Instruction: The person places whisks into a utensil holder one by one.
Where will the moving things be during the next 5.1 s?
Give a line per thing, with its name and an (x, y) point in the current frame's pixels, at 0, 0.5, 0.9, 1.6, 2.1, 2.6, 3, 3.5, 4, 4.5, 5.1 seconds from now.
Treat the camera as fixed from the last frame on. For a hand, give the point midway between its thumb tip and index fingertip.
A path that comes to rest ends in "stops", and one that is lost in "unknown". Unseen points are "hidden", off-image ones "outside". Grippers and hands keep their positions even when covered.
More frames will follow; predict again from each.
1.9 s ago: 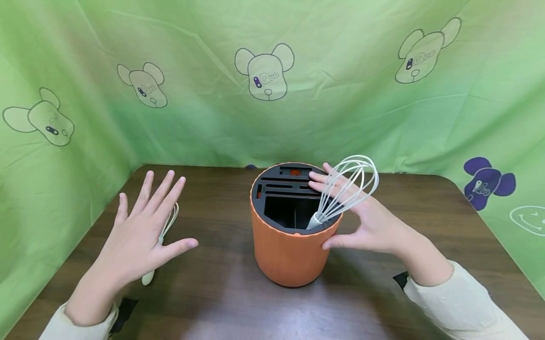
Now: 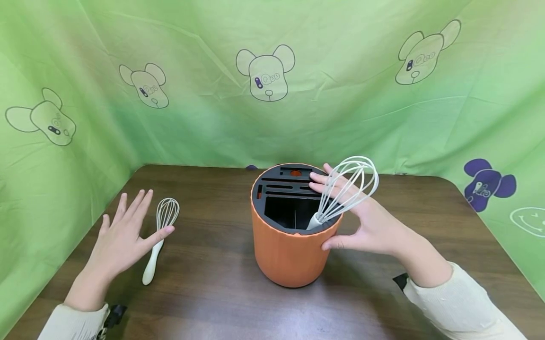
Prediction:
left hand: (176, 208) (175, 215) (175, 222) (178, 240) (176, 249) (175, 250) (174, 250) (170, 247) (173, 246) (174, 244) (175, 240)

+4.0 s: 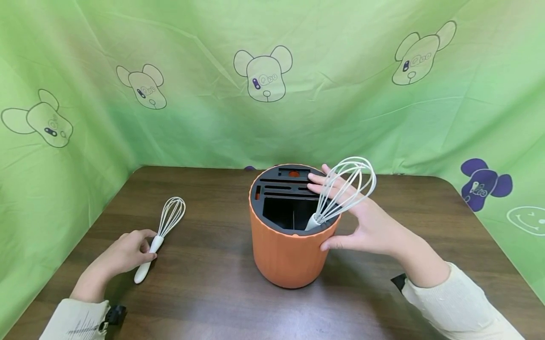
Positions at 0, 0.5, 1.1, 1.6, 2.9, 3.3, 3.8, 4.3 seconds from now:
white whisk: (159, 236) (160, 234) (161, 230) (163, 226) (175, 217) (178, 217) (183, 215) (190, 213)
left hand: (172, 247) (172, 245) (173, 241) (177, 238) (187, 229) (191, 229) (197, 227) (204, 224)

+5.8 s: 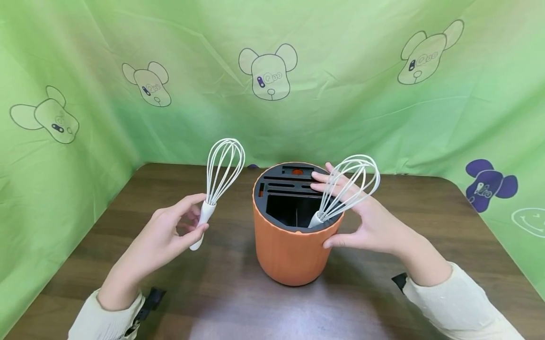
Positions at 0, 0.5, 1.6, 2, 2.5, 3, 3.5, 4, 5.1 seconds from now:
white whisk: (209, 201) (215, 195) (220, 167) (227, 162) (245, 157) (265, 158) (283, 167) (285, 183) hidden
left hand: (224, 216) (229, 209) (239, 184) (249, 178) (266, 175) (283, 176) (298, 184) (301, 196) unknown

